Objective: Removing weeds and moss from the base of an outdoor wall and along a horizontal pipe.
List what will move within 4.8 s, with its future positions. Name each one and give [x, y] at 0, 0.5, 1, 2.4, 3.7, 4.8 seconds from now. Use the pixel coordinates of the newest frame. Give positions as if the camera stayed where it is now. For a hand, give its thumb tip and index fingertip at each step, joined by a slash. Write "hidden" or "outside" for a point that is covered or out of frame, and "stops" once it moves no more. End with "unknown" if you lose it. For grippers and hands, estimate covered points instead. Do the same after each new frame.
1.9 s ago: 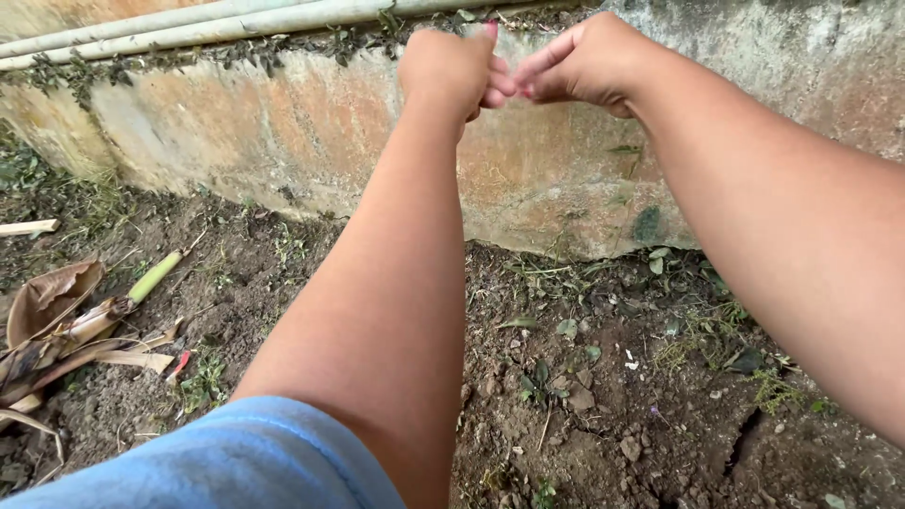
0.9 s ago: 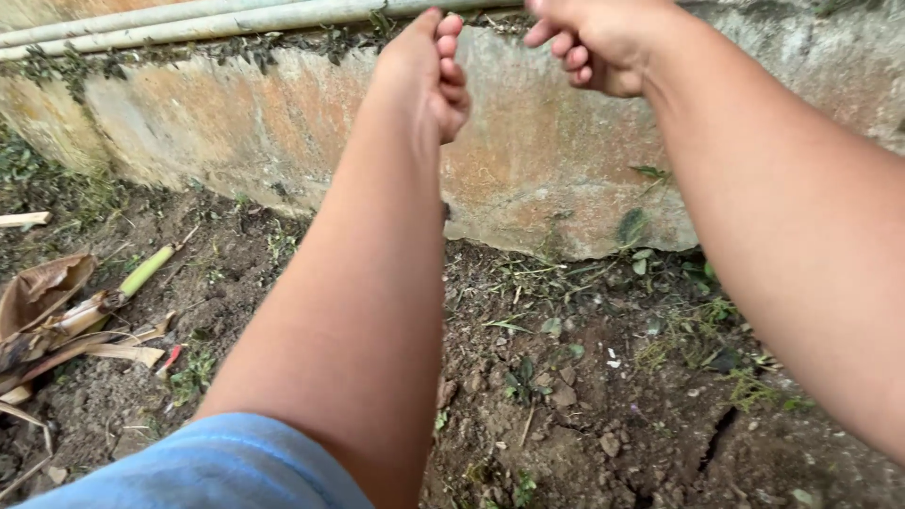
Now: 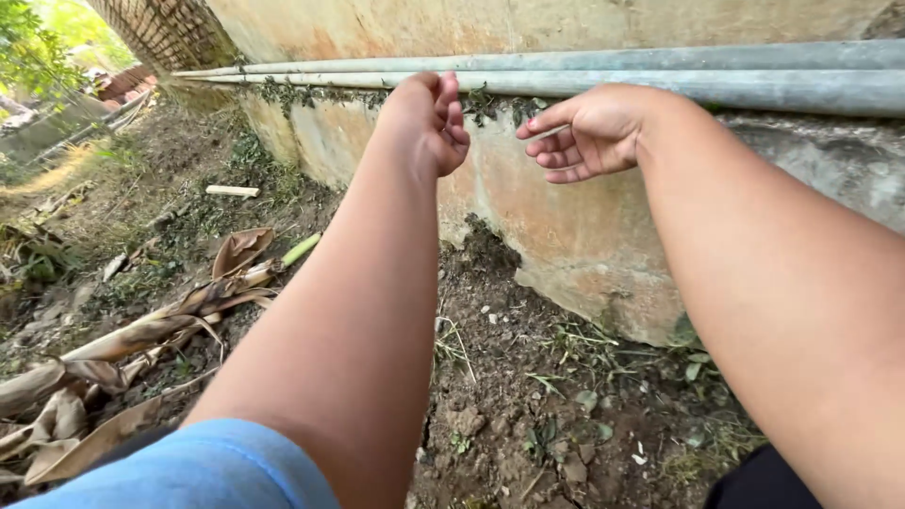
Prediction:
small dark leafy weed: [526, 110] [526, 110] [526, 110] [526, 110] hidden [507, 97]
left hand: [434, 77]/[458, 85] [425, 77]/[435, 83] [437, 60]/[442, 71] [462, 82]/[466, 86] [458, 90]/[460, 98] [461, 85]/[460, 98]
right hand: [532, 126]/[524, 138] [500, 114]/[497, 126] [540, 99]/[541, 103] [550, 115]/[548, 122] [555, 92]/[567, 92] [520, 91]/[542, 96]

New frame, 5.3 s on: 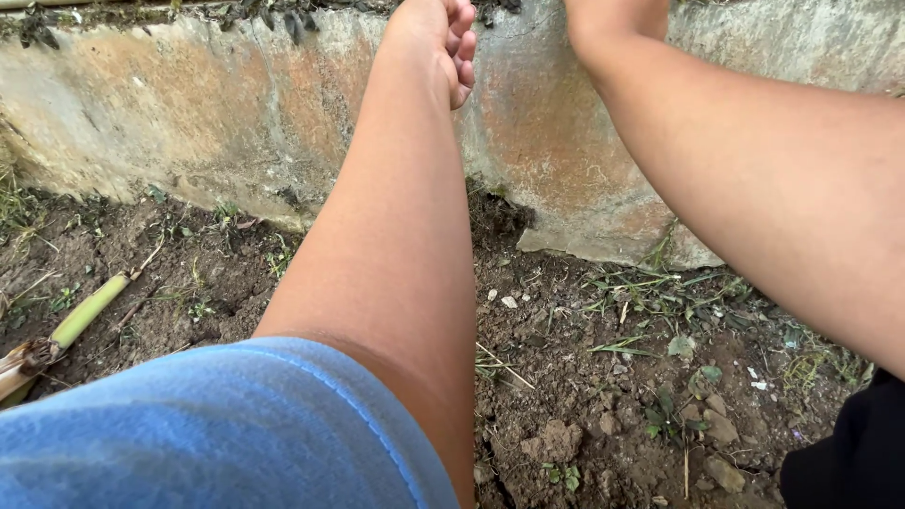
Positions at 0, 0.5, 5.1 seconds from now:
left hand: outside/[462, 10] outside/[480, 13] [426, 33]/[403, 23]

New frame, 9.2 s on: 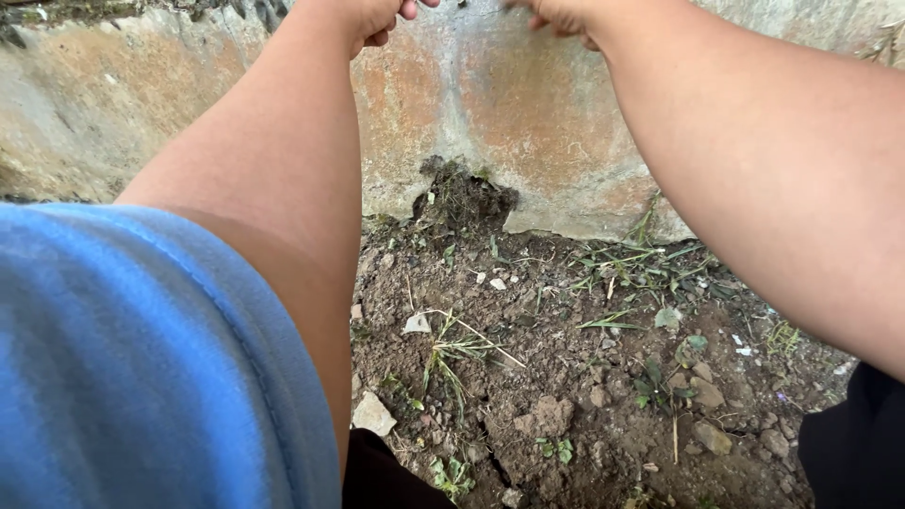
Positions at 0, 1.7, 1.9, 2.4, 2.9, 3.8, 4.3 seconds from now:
left hand: outside/[420, 13] [364, 20]/[378, 38] [380, 46]/[388, 64] [407, 81]/[408, 88] [411, 90]/[413, 103] [411, 98]/[414, 108] [409, 97]/[411, 106]
right hand: [498, 5]/[512, 6] [488, 182]/[491, 183] [470, 217]/[467, 217] [498, 196]/[508, 213] [504, 198]/[503, 199] [478, 251]/[483, 258] [499, 194]/[514, 205]

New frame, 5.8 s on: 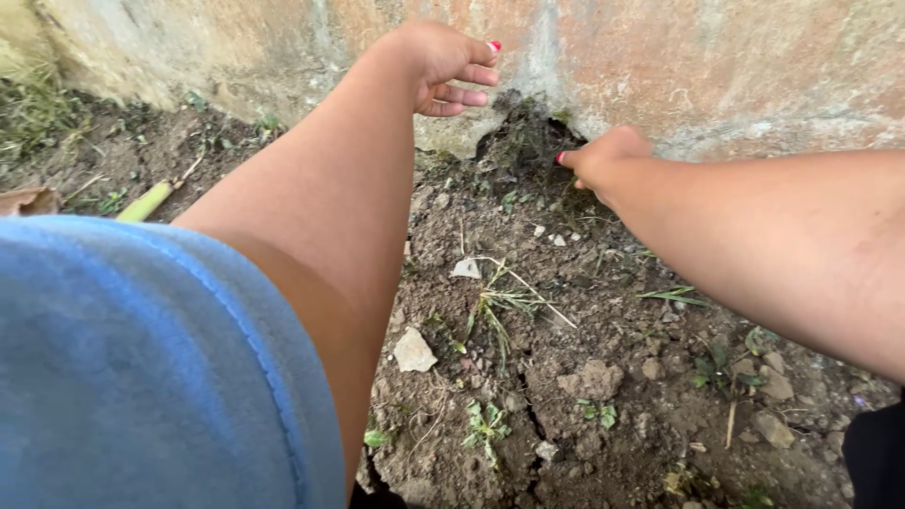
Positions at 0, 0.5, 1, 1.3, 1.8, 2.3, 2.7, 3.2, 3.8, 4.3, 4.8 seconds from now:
clump of dark moss and roots: [525, 141] [536, 135] [536, 142] [539, 149] [539, 149] [539, 149] [539, 149] [570, 142] [550, 145] [562, 128] [562, 128]
left hand: [494, 53]/[494, 63] [484, 53]/[486, 63] [495, 47]/[493, 59] [497, 44]/[493, 59] [505, 50]/[504, 62] [510, 131]/[513, 142] [504, 156]/[509, 159] [562, 125]/[513, 130] [513, 168]/[502, 183] [529, 196]/[525, 206] [576, 198]/[565, 208]
right hand: [564, 162]/[585, 179] [581, 145]/[579, 158] [582, 159]/[592, 162] [587, 178]/[593, 183] [593, 219]/[605, 222] [605, 196]/[619, 206] [603, 175]/[601, 195] [588, 178]/[585, 182] [583, 180]/[582, 188] [576, 186]/[575, 195] [593, 179]/[590, 190]

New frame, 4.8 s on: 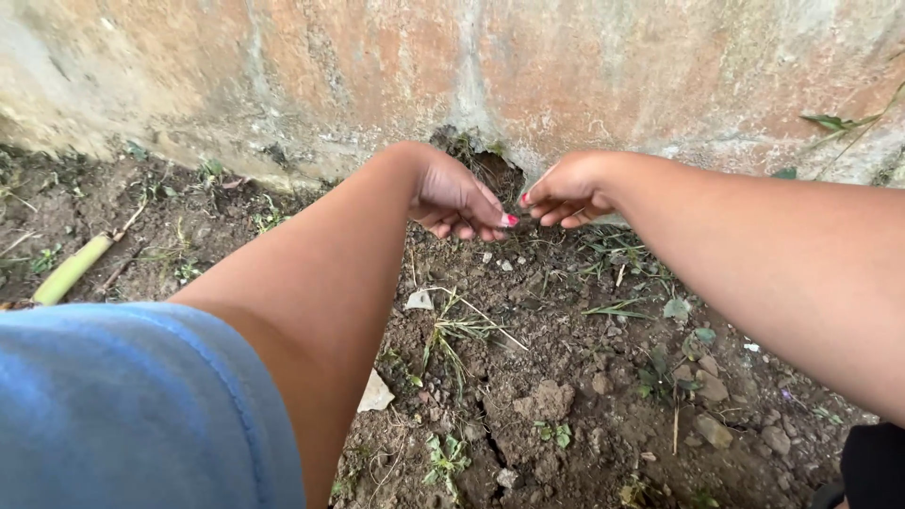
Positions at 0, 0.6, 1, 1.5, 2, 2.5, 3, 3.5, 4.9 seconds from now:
clump of dark moss and roots: [477, 161] [481, 181] [478, 181] [474, 180] [484, 173] [489, 184] [484, 188] [481, 180] [474, 192]
left hand: [506, 225]/[498, 235] [466, 193]/[450, 204] [475, 151]/[442, 174] [467, 137]/[445, 147] [491, 196]/[491, 209] [488, 139]/[467, 157] [475, 191]/[468, 200] [464, 125]/[461, 148] [480, 255]/[472, 264]
right hand: [528, 199]/[527, 209] [536, 193]/[547, 213] [539, 195]/[550, 213] [544, 198]/[552, 216] [533, 203]/[539, 221] [537, 197]/[542, 215] [536, 198]/[539, 216] [536, 204]/[540, 220] [529, 217]/[534, 232]

